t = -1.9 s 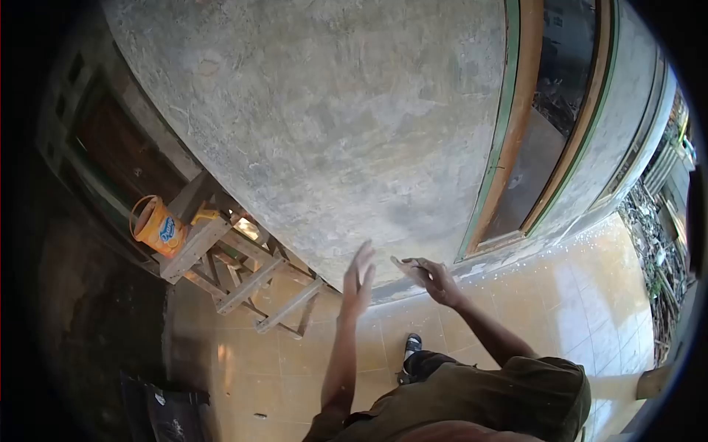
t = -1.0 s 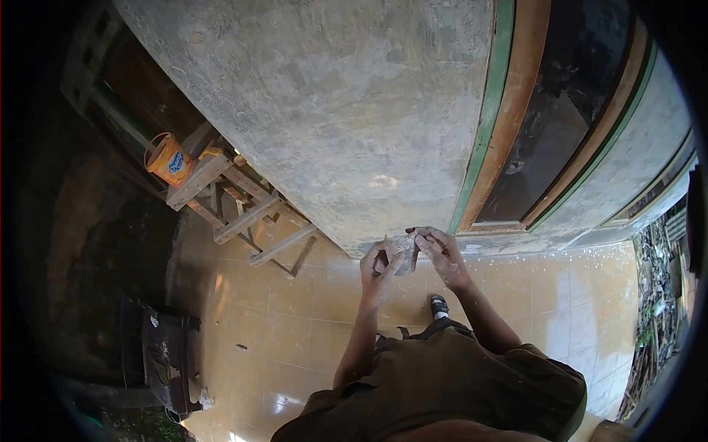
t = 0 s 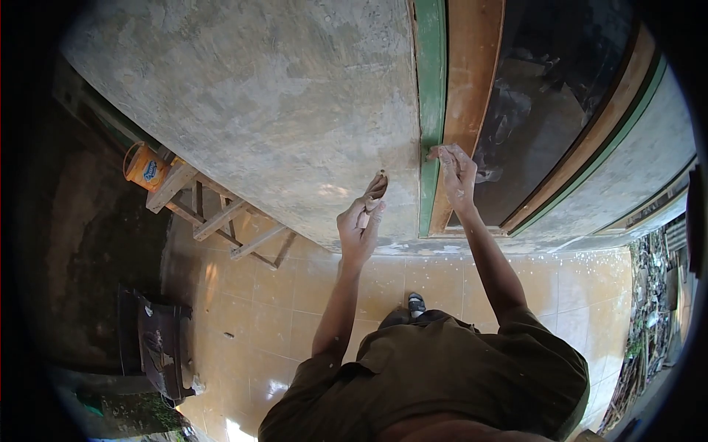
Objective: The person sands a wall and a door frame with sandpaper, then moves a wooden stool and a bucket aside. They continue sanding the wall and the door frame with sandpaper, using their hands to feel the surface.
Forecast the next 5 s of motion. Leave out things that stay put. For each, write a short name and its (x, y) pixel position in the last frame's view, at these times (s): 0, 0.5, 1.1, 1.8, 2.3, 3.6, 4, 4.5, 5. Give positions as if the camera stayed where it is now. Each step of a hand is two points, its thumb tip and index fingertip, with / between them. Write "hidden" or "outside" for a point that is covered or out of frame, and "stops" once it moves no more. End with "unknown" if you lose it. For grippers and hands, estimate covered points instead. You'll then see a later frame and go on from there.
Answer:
folded sandpaper: (375, 192) (347, 53) (351, 46) (356, 47) (363, 9) (350, 8) (396, 177) (397, 127) (332, 189)
left hand: (379, 203)/(378, 191) (356, 77)/(378, 55) (359, 78)/(383, 45) (367, 81)/(392, 51) (360, 34)/(396, 14) (346, 32)/(383, 9) (420, 200)/(409, 171) (443, 149)/(406, 117) (349, 183)/(326, 183)
right hand: (442, 153)/(433, 153) (433, 157)/(429, 156) (430, 159)/(427, 158) (429, 160)/(427, 158) (430, 160)/(429, 159) (437, 159)/(436, 156) (454, 80)/(451, 79) (438, 66)/(433, 63) (435, 107)/(425, 103)

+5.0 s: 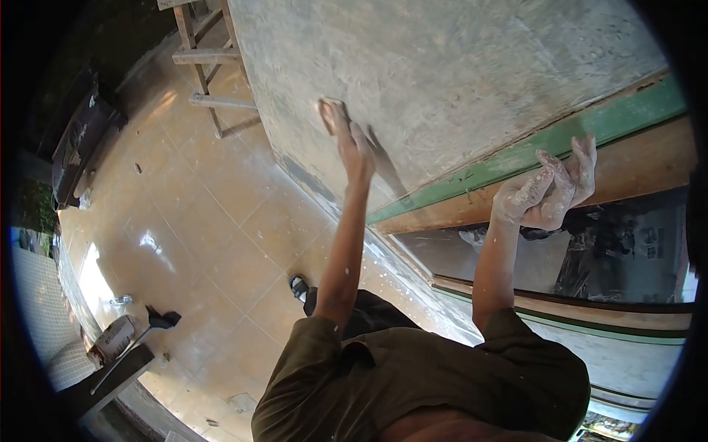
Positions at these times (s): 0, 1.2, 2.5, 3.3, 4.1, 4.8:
folded sandpaper: (332, 115) (447, 123) (434, 4) (441, 23) outside (256, 16)
left hand: (355, 125)/(332, 103) (482, 197)/(457, 118) (471, 50)/outside (479, 99)/(484, 28) outside (278, 16)/(258, 3)
right hand: (553, 170)/(543, 151) (540, 185)/(555, 166) (516, 154)/(543, 149) (519, 164)/(541, 155) (527, 154)/(548, 138) (510, 119)/(547, 104)

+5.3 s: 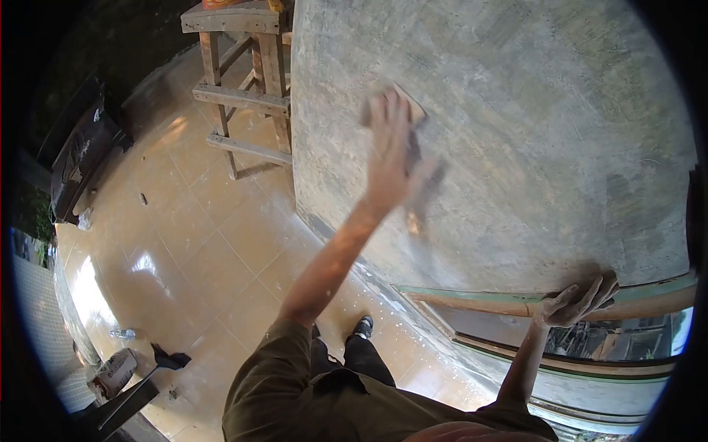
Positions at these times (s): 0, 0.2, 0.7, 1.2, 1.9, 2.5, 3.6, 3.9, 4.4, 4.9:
folded sandpaper: (394, 107) (326, 49) (289, 128) (300, 123) (349, 192) (330, 169) (416, 259) (453, 282) (453, 270) (431, 232)
left hand: (431, 143)/(392, 89) (371, 54)/(328, 31) (306, 127)/(289, 121) (328, 131)/(308, 115) (376, 202)/(344, 182) (343, 173)/(335, 160) (426, 267)/(412, 251) (465, 299)/(445, 271) (471, 297)/(453, 260) (453, 249)/(432, 219)
right hand: (579, 288)/(602, 274) (579, 289)/(603, 275) (580, 290)/(604, 271) (576, 293)/(596, 271) (581, 296)/(599, 278) (575, 294)/(597, 279) (583, 312)/(593, 292) (573, 310)/(584, 296) (579, 299)/(602, 293) (580, 308)/(603, 295)

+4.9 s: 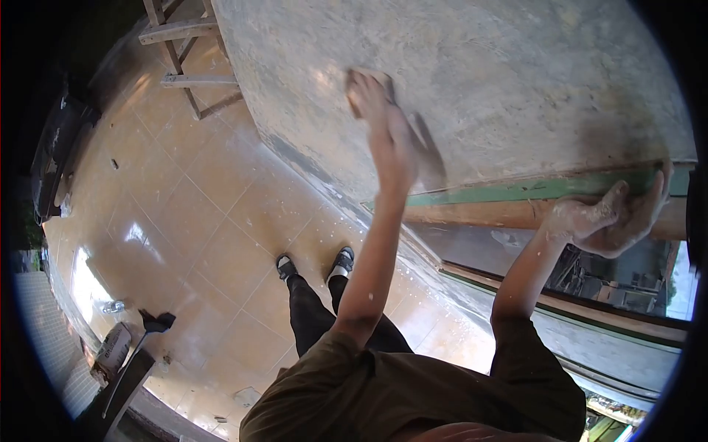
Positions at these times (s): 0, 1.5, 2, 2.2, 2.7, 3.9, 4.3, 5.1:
folded sandpaper: (368, 92) (98, 126) (130, 52) (136, 47) (154, 33) outside outside (147, 4)
wooden stool: (188, 49) (188, 49) (188, 49) (188, 49) (188, 49) outside outside outside
left hand: (402, 110)/(372, 80) (85, 135)/(95, 133) (120, 51)/(128, 48) (125, 44)/(136, 41) (121, 25)/(124, 18) (159, 3)/outside (159, 3)/outside (135, 18)/(138, 14)
right hand: (629, 191)/(661, 170) (96, 131)/(103, 125) (126, 58)/(133, 49) (132, 53)/(138, 43) (146, 38)/(156, 34) outside outside (142, 9)/(147, 6)

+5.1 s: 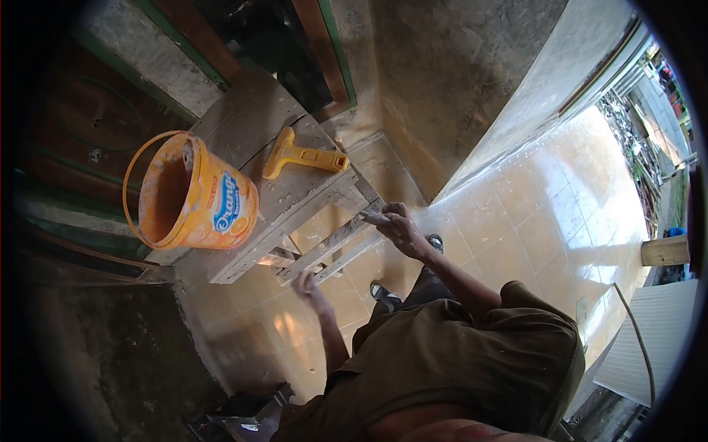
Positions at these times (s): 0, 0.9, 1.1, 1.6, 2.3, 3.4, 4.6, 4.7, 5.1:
folded sandpaper: (377, 219) (436, 157) (431, 150) (483, 28) (455, 77) (396, 7) (456, 56) (426, 35) (441, 45)
wooden stool: (277, 199) (274, 177) stops
left hand: (311, 273)/(301, 270) (443, 164)/(435, 155) (435, 152)/(427, 143) (490, 39)/(484, 22) (460, 80)/(460, 70) (398, 6)/(410, 20) (455, 62)/(449, 49) (430, 40)/(424, 33) (442, 52)/(439, 44)
right hand: (381, 227)/(380, 218) (503, 134)/(504, 125) (541, 95)/(556, 84) (527, 50)/(563, 35) (533, 71)/(562, 61) (530, 79)/(556, 67) (536, 70)/(564, 61) (537, 72)/(565, 62) (516, 68)/(541, 58)

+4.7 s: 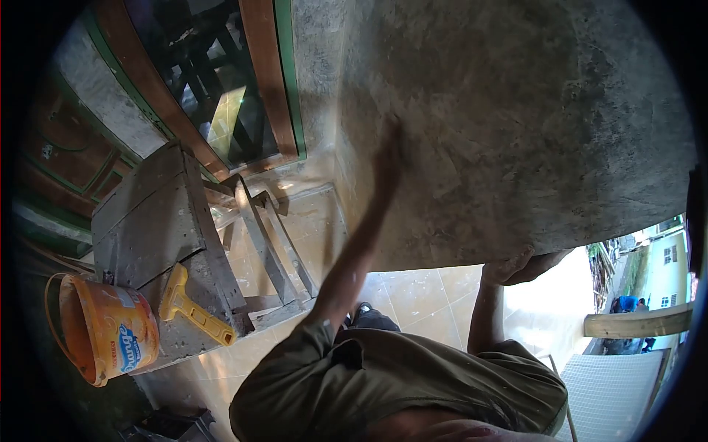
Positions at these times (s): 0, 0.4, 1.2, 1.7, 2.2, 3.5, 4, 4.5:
folded sandpaper: (394, 126) (407, 149) (395, 165) (403, 186) (462, 197) hidden hidden hidden
left hand: (395, 136)/(392, 121) (404, 162)/(405, 146) (395, 170)/(395, 161) (390, 194)/(396, 194) (447, 213)/(450, 189) unknown
right hand: (518, 251)/(563, 245) (491, 240)/(534, 253) (497, 233)/(543, 243) (507, 244)/(557, 235) (533, 256)/(577, 234) (556, 247)/(583, 217) stops

